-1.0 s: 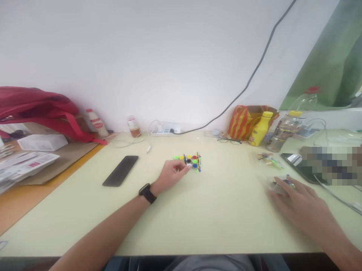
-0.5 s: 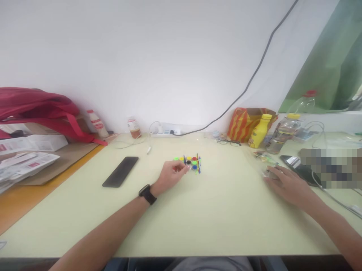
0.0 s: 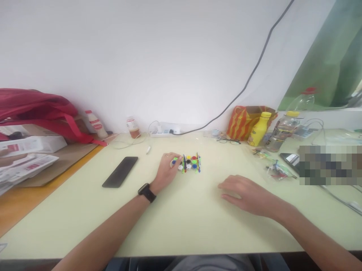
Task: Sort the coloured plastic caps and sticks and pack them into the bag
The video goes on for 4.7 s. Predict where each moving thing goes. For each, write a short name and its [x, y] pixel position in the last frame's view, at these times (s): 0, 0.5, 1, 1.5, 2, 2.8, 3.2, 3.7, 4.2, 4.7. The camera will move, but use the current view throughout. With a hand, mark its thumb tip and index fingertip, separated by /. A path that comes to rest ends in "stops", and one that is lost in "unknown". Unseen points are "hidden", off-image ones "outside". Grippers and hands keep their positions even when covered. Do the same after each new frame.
blue plastic cap: [194, 166] [194, 166] [194, 166] [197, 170] [197, 178] [195, 175] [196, 174] [198, 176] [198, 174] [200, 178]
blue plastic stick: [199, 166] [199, 166] [199, 166] [199, 166] [206, 168] [209, 162] [211, 170] [202, 177] [197, 176] [198, 180]
green plastic stick: [200, 163] [200, 163] [200, 163] [200, 163] [204, 164] [206, 174] stops
left hand: [180, 158]/[183, 160] [187, 166]/[193, 160] [193, 177]/[198, 170] [196, 180]/[202, 175] [197, 181]/[201, 179] [200, 181]/[198, 175] [200, 182]/[200, 173] [202, 184]/[204, 175] [199, 180]/[203, 174] [199, 182]/[205, 179]
right hand: [225, 196]/[220, 192] [211, 178]/[209, 178] [204, 179]/[198, 168] [207, 173]/[202, 165] [209, 171]/[203, 169] [215, 163]/[215, 167] [209, 171]/[201, 170] [208, 177]/[203, 179] [207, 176]/[205, 175] [208, 172]/[205, 172]

